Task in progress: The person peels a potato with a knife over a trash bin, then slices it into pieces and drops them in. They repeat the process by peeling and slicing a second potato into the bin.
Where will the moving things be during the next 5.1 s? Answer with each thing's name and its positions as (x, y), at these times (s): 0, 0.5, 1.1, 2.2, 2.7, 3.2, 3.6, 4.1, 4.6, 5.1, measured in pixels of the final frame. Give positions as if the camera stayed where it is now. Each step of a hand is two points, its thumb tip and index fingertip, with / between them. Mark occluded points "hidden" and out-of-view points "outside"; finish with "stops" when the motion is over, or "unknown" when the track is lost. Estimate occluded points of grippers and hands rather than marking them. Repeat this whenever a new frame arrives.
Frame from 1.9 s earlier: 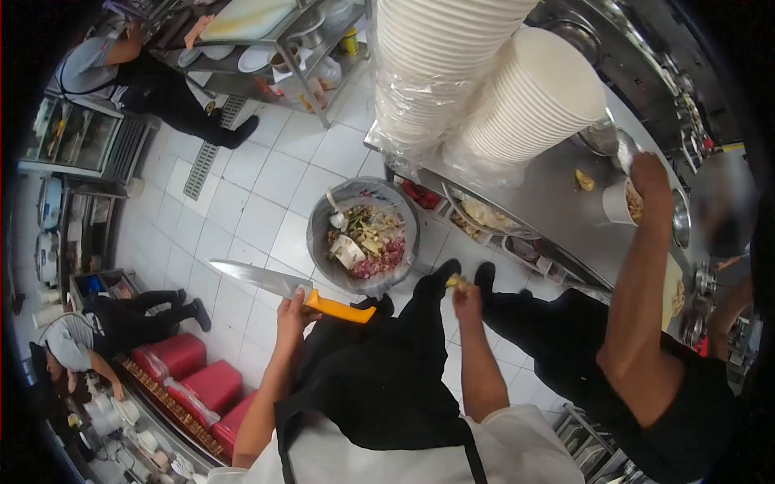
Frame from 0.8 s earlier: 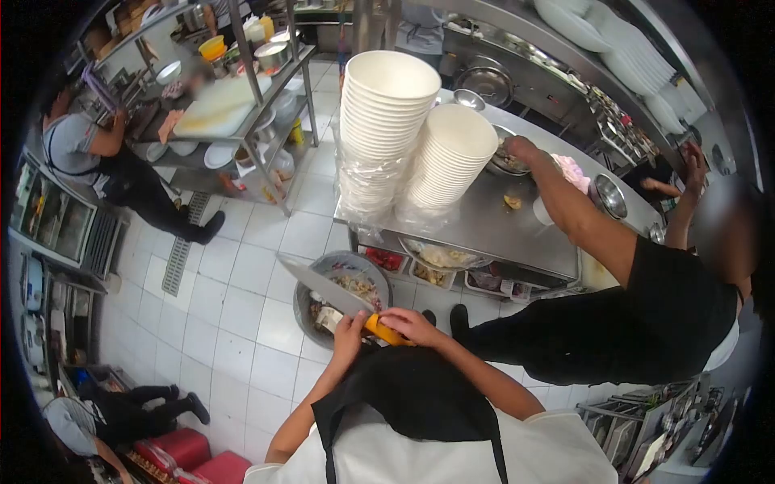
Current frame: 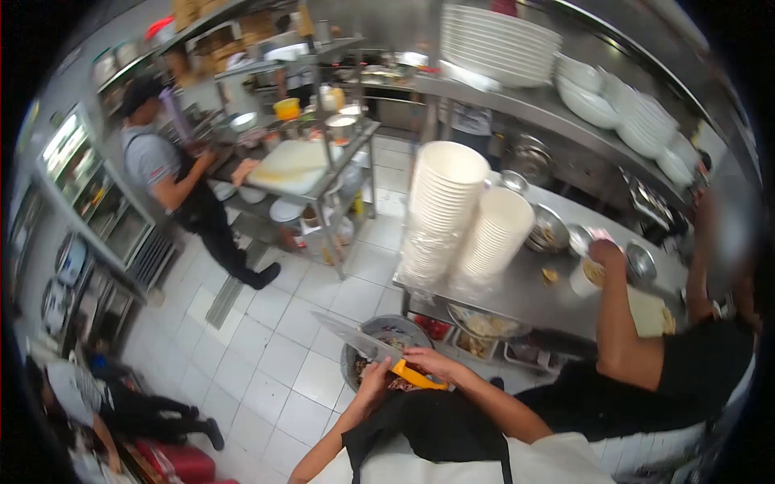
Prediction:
chef's knife with orange handle: (378, 351) (374, 354) (394, 373) (393, 428) (403, 420) (378, 380) (375, 360) (362, 366) (354, 365) (375, 349)
small peeled potato piece: hidden (422, 367) hidden (508, 469) (507, 467) (470, 418) (458, 385) (452, 377) (459, 369) (497, 335)
left hand: (388, 359)/(396, 361) (384, 363)/(392, 365) (408, 343)/(417, 350) (398, 428)/(410, 430) (408, 423)/(412, 422) (385, 383)/(392, 383) (382, 361)/(386, 360) (366, 365)/(372, 365) (354, 364)/(363, 364) (373, 345)/(385, 347)
right hand: (403, 357)/(396, 358) (423, 359)/(415, 363) (490, 450)/(490, 452) (511, 480)/(510, 466) (500, 480)/(508, 463) (471, 422)/(469, 412) (456, 387)/(455, 382) (451, 377)/(451, 374) (454, 369)/(458, 365) (497, 337)/(501, 330)

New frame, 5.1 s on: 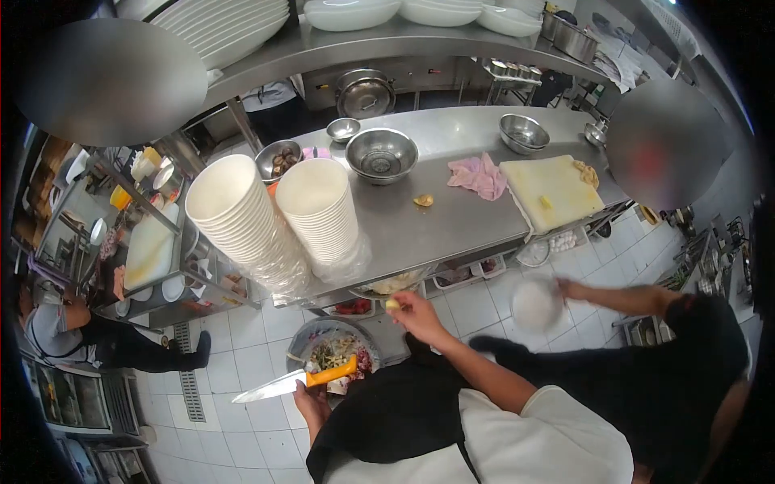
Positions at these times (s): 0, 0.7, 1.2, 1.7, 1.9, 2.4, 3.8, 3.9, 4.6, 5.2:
chef's knife with orange handle: (297, 381) (320, 355) (358, 292) (506, 243) (503, 246) (418, 276) (319, 383) (324, 389) (332, 360) (335, 368)
small peeled potato piece: (392, 305) (499, 235) (543, 203) stops
larger yellow-brown potato piece: (424, 201) (424, 201) (424, 201) (407, 237) (399, 254) (373, 309) (335, 388) (338, 390) (331, 388) (331, 386)
left hand: (292, 380)/(304, 373) (318, 353)/(323, 349) (410, 272)/(406, 267) (437, 204)/(432, 192) (435, 204)/(430, 198) (362, 309)/(367, 304) (333, 396)/(329, 388) (335, 392)/(331, 384) (328, 394)/(326, 386) (328, 395)/(327, 387)
right hand: (390, 311)/(391, 299) (527, 188)/(533, 180) (412, 295)/(398, 278) (499, 274)/(502, 273) (496, 278)/(496, 278) (437, 288)/(430, 278) (353, 364)/(346, 363) (356, 367)/(350, 365) (351, 353)/(348, 353) (348, 359)/(346, 356)

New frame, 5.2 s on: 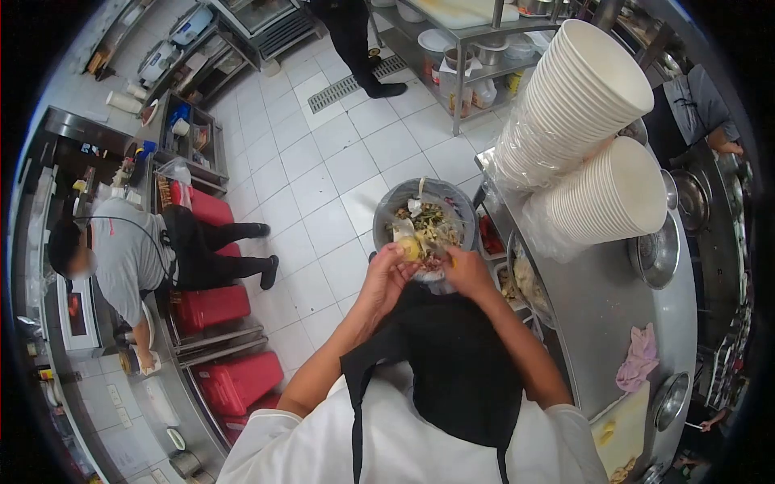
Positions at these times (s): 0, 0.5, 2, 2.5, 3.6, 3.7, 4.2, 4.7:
chef's knife with orange handle: (430, 246) (400, 238) (376, 257) (404, 229) (405, 221) (395, 233) (398, 257) (409, 222)
larger yellow-brown potato piece: (408, 248) (405, 252) (407, 252) (403, 253) (405, 244) (403, 248) (424, 246) (410, 253)
left hand: (397, 250)/(406, 244) (397, 250)/(407, 235) (396, 257)/(407, 245) (395, 254)/(404, 236) (394, 246)/(404, 229) (399, 244)/(407, 227) (403, 251)/(407, 238) (401, 256)/(407, 241)

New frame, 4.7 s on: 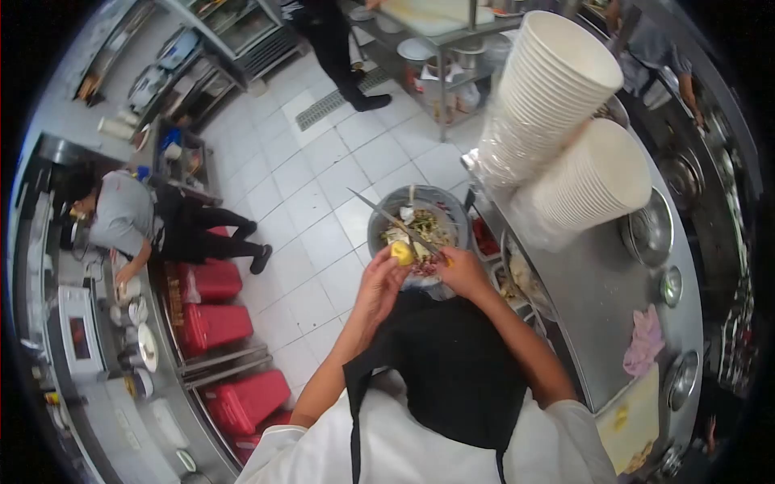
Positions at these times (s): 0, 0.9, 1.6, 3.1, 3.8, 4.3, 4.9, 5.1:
chef's knife with orange handle: (401, 226) (380, 245) (390, 241) (376, 261) (374, 260) (406, 222) (465, 266) (498, 267)
larger yellow-brown potato piece: (402, 253) (401, 241) (401, 254) (402, 251) (398, 251) (393, 263) (419, 256) (424, 256)
left hand: (394, 258)/(400, 243) (403, 259)/(404, 240) (399, 256)/(400, 239) (399, 262)/(398, 245) (396, 265)/(396, 245) (394, 266)/(399, 254) (419, 266)/(425, 229) (410, 256)/(403, 218)
right hand: (436, 262)/(440, 260) (432, 259)/(436, 258) (434, 262)/(438, 260) (432, 267)/(436, 265) (429, 269)/(433, 266) (440, 263)/(448, 250) (480, 290)/(494, 252) (509, 297)/(525, 270)

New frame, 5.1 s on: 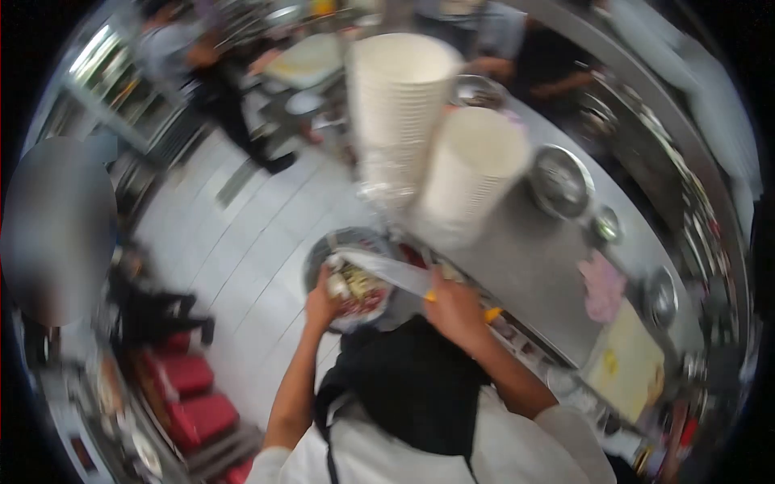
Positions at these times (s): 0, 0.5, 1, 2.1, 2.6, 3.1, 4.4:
chef's knife with orange handle: (412, 278) (378, 264) (327, 299) (325, 329) (324, 293) (328, 285) (347, 276)
larger yellow-brown potato piece: (349, 292) (357, 287) (341, 285) (343, 304) (328, 306) (328, 304) (321, 299)
left hand: (340, 297)/(323, 265) (352, 283)/(366, 276) (335, 291)/(338, 274) (337, 310)/(339, 300) (327, 312)/(325, 296) (327, 312)/(325, 295) (323, 306)/(319, 287)
right hand: (432, 302)/(438, 272) (409, 301)/(417, 284) (376, 302)/(379, 292) (367, 313)/(374, 305) (366, 300)/(375, 297) (370, 296)/(376, 292) (384, 297)/(388, 293)

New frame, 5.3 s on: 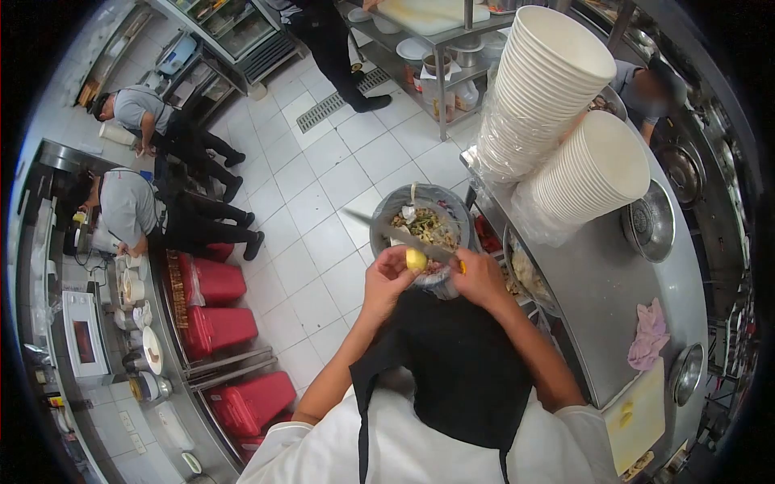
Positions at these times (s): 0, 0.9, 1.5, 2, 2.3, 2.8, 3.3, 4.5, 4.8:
chef's knife with orange handle: (408, 241) (385, 281) (415, 233) (386, 278) (388, 278) (402, 245) (410, 234) (402, 239) (390, 264)
larger yellow-brown potato piece: (415, 259) (416, 254) (394, 255) (415, 250) (416, 249) (408, 257) (410, 254) (406, 255) (414, 248)
left hand: (416, 272)/(411, 247) (399, 258)/(410, 246) (387, 260)/(391, 245) (401, 251)/(414, 238) (403, 250)/(415, 240) (399, 255)/(409, 243) (400, 258)/(408, 242) (401, 260)/(403, 241) (408, 260)/(411, 242)

